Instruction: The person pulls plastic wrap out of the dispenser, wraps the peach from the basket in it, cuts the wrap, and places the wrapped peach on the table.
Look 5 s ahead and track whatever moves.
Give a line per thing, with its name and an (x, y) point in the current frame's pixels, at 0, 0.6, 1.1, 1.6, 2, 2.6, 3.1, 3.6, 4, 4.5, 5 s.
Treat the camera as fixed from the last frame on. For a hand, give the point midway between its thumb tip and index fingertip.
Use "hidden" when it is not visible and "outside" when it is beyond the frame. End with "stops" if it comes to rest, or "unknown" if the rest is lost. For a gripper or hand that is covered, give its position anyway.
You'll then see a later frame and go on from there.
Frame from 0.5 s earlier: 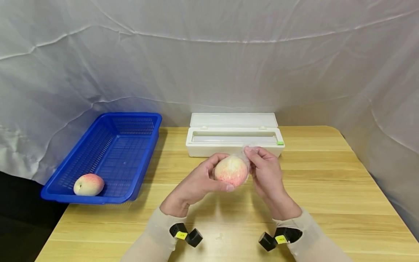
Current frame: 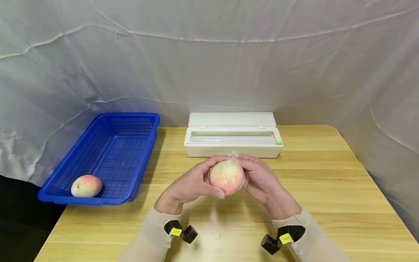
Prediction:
plastic-wrapped peach: (227, 177) (231, 164) (223, 164) (222, 167) (222, 172) (225, 172) (224, 175) (221, 170) (220, 174) (215, 168) (224, 166)
left hand: (231, 178) (227, 167) (232, 163) (229, 159) (226, 157) (224, 151) (224, 157) (222, 154) (222, 156) (214, 149) (220, 148)
right hand: (232, 158) (241, 153) (232, 156) (225, 159) (227, 160) (228, 162) (224, 164) (227, 162) (223, 159) (220, 161) (220, 159)

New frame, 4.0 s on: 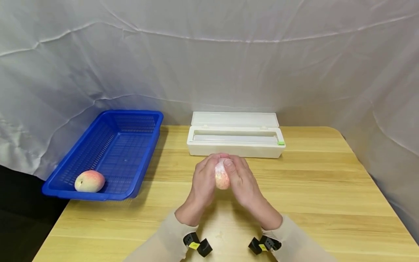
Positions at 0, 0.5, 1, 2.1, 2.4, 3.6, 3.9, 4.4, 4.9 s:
plastic-wrapped peach: (223, 173) (217, 167) (227, 165) (229, 173) (230, 172) (227, 161) (226, 168) stops
left hand: (224, 156) (217, 148) (223, 147) (231, 156) (230, 157) (223, 146) (228, 153) stops
right hand: (225, 158) (222, 160) (222, 158) (231, 156) (232, 154) (233, 153) (229, 157) (231, 159) (232, 160)

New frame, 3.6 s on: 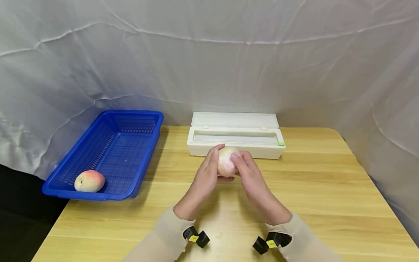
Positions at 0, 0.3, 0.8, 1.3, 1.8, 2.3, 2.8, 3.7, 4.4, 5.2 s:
plastic-wrapped peach: (227, 162) (226, 169) (227, 171) (226, 172) (227, 166) (232, 159) (225, 160) (229, 168) (228, 175) (224, 158)
left hand: (223, 146) (228, 153) (231, 156) (228, 155) (224, 148) (219, 144) (222, 149) (226, 159) (225, 162) (227, 153)

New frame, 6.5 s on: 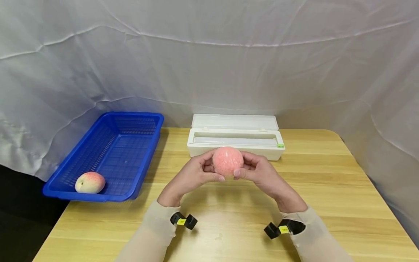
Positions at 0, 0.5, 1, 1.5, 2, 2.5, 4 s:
plastic-wrapped peach: (228, 162) (228, 164) (251, 172) (307, 170) (318, 168) stops
left hand: (226, 164) (227, 164) (228, 172) (228, 183) (227, 185) (224, 184) (209, 147)
right hand: (231, 163) (234, 163) (251, 171) (312, 167) (323, 165) (321, 164) (267, 149)

